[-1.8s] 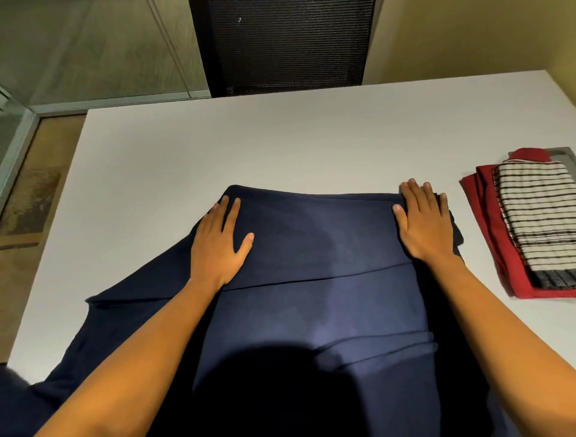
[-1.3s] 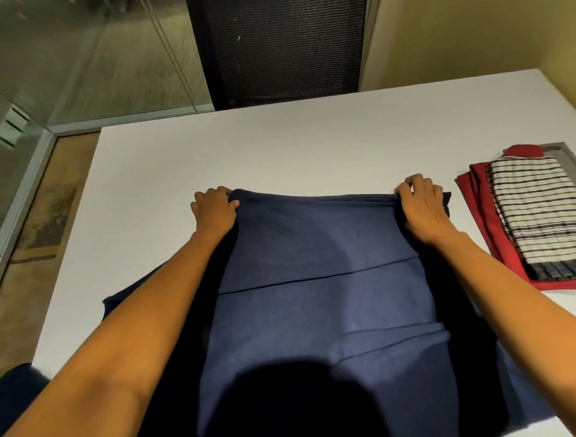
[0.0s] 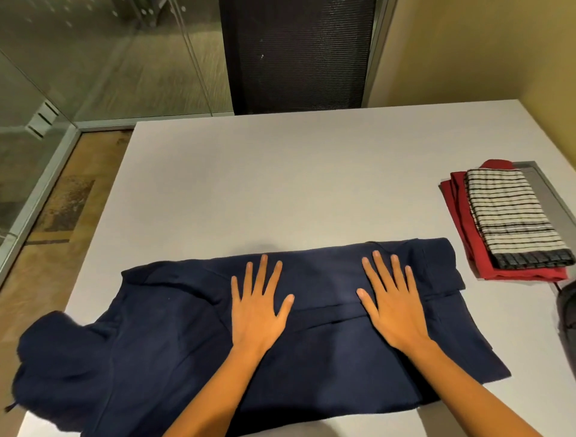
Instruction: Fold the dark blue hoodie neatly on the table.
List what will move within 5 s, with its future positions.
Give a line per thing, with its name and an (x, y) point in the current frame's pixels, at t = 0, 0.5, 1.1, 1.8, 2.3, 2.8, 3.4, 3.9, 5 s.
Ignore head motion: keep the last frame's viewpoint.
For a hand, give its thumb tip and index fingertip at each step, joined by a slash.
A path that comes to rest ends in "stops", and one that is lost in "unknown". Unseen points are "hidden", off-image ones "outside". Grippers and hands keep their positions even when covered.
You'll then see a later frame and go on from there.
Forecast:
dark blue hoodie: (275, 341) (275, 341) (275, 341) (275, 340) (268, 341) (274, 342) (274, 342) (276, 344) (265, 349)
left hand: (289, 294)/(274, 264) (289, 294)/(273, 263) (290, 294)/(274, 264) (167, 264)/(137, 283) (148, 261)/(131, 262) (212, 274)/(190, 254) (154, 390)/(161, 385) outside (206, 409)/(182, 382)
right hand: (365, 290)/(375, 262) (317, 283)/(321, 252) (411, 255)/(427, 232) (235, 338)/(233, 300) (247, 342)/(221, 325) (244, 318)/(229, 296) (247, 371)/(221, 365) (222, 360)/(234, 357) (380, 360)/(395, 320)

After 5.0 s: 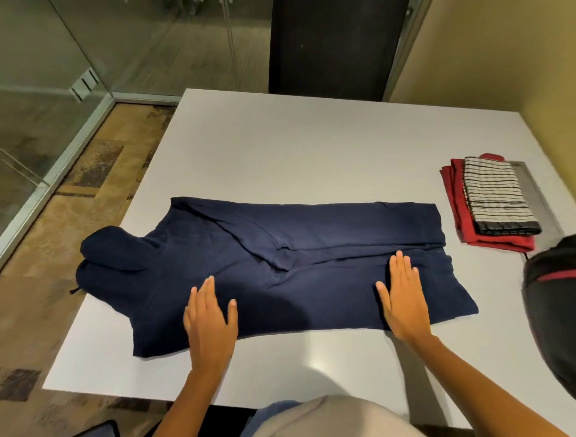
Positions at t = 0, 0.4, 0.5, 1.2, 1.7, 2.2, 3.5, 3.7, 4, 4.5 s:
dark blue hoodie: (284, 270) (280, 270) (281, 270) (281, 259) (295, 246) (308, 247) (294, 231) (295, 231) (294, 234) (302, 231)
left hand: (236, 299)/(219, 277) (297, 298)/(292, 269) (298, 298)/(290, 269) (306, 276)/(281, 263) (364, 194)/(363, 185) (400, 179)/(393, 179) (293, 166)/(311, 164) (305, 153)/(306, 155) (311, 156)/(306, 151) (346, 173)/(352, 158)
right hand: (376, 282)/(391, 258) (399, 293)/(412, 270) (401, 288)/(417, 267) (398, 246)/(408, 227) (426, 239)/(430, 215) (425, 248)/(454, 238) (362, 256)/(352, 244) (373, 239)/(353, 234) (380, 252)/(362, 225) (365, 226)/(365, 205)

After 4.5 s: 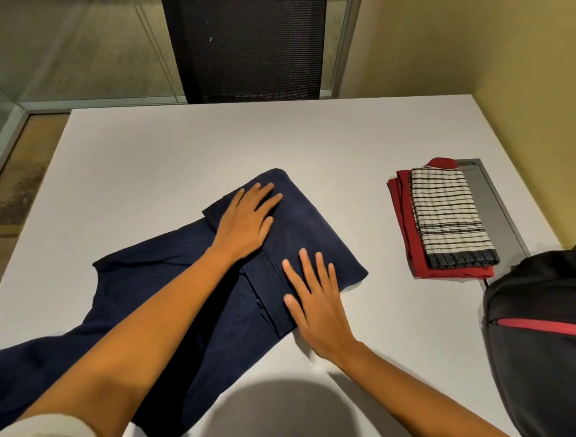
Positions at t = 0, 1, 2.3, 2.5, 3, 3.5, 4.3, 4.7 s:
dark blue hoodie: (225, 293) (272, 251) (267, 251) (263, 255) (263, 255) (254, 270) (251, 287) (252, 259)
left hand: (267, 215)/(274, 193) (259, 171)/(246, 151) (246, 188)/(245, 166) (252, 198)/(250, 179) (216, 300)/(218, 280) outside/(177, 432) (153, 389)/(159, 376) (181, 358)/(180, 346)
right hand: (291, 291)/(290, 260) (294, 180)/(303, 162) (287, 198)/(296, 175) (283, 207)/(291, 184) (282, 313)/(273, 287) (256, 436)/(235, 412) (248, 347)/(243, 334) (271, 240)/(264, 220)

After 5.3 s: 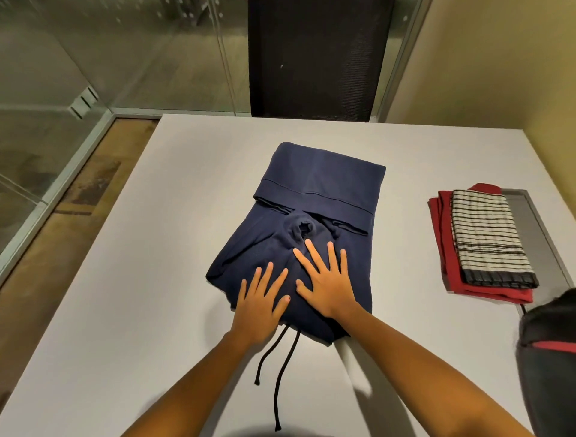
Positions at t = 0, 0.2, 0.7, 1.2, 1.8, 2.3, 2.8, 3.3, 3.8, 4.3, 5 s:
dark blue hoodie: (301, 239) (301, 239) (307, 269) (310, 265) (311, 265) (310, 258) (310, 255) (313, 258) (314, 262) (321, 311) (319, 316)
left hand: (287, 293)/(283, 272) (288, 306)/(287, 280) (280, 325)/(278, 292) (278, 331)/(274, 299) (317, 288)/(322, 265) (316, 249)/(324, 233) (287, 263)/(293, 244) (230, 318)/(246, 299) (221, 331)/(245, 311) (235, 406)/(258, 385) (240, 387)/(250, 356)
right hand: (298, 281)/(300, 250) (306, 291)/(306, 261) (300, 392)/(295, 388) (332, 389)/(331, 393) (385, 362)/(386, 364) (382, 314)/(381, 316) (368, 302)/(363, 314) (348, 374)/(339, 337) (374, 379)/(348, 343) (389, 419)/(372, 392) (428, 396)/(403, 364)

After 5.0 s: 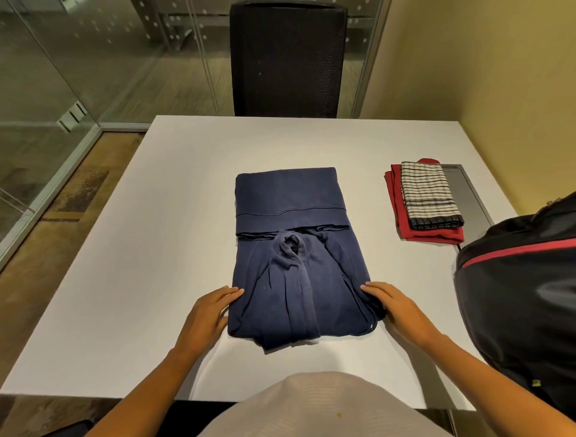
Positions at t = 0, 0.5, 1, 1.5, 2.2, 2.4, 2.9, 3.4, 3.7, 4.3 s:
dark blue hoodie: (297, 259) (296, 255) (296, 195) (293, 192) (290, 179) (288, 180) (291, 217) (294, 249) stops
left hand: (233, 319)/(240, 291) (236, 281)/(241, 280) (233, 171)/(237, 177) (231, 168)/(232, 175) (245, 163)/(238, 164) (246, 166)/(235, 164) (243, 200)/(234, 201) (263, 226)/(251, 205) (280, 237)/(271, 217) (239, 227)/(224, 218)
right hand: (385, 312)/(364, 287) (373, 277)/(361, 273) (348, 161)/(350, 160) (351, 166)/(351, 179) (332, 163)/(332, 162) (324, 162)/(325, 148) (331, 197)/(329, 184) (313, 229)/(319, 204) (288, 240)/(285, 217) (342, 223)/(353, 219)

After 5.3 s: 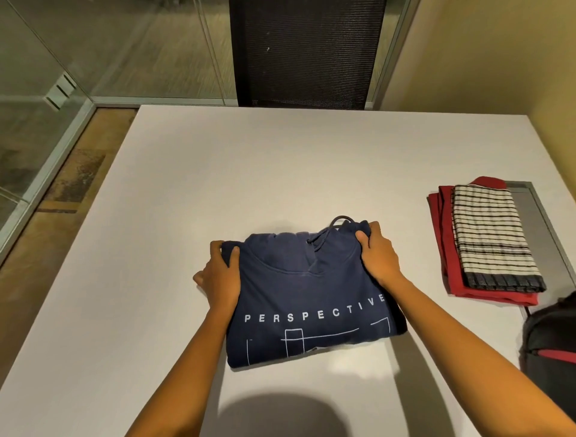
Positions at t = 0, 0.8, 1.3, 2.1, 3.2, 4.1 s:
dark blue hoodie: (311, 293) (308, 294) (307, 283) (305, 282) (303, 289) (304, 300)
left hand: (230, 247)/(228, 246) (233, 247)/(232, 249) (231, 247)/(222, 237) (298, 279)/(282, 252) (238, 338)/(221, 323) (251, 322)/(231, 302)
right hand: (360, 232)/(362, 232) (282, 257)/(294, 239) (274, 231)/(281, 227) (303, 267)/(302, 239) (389, 297)/(399, 289) (347, 301)/(350, 277)

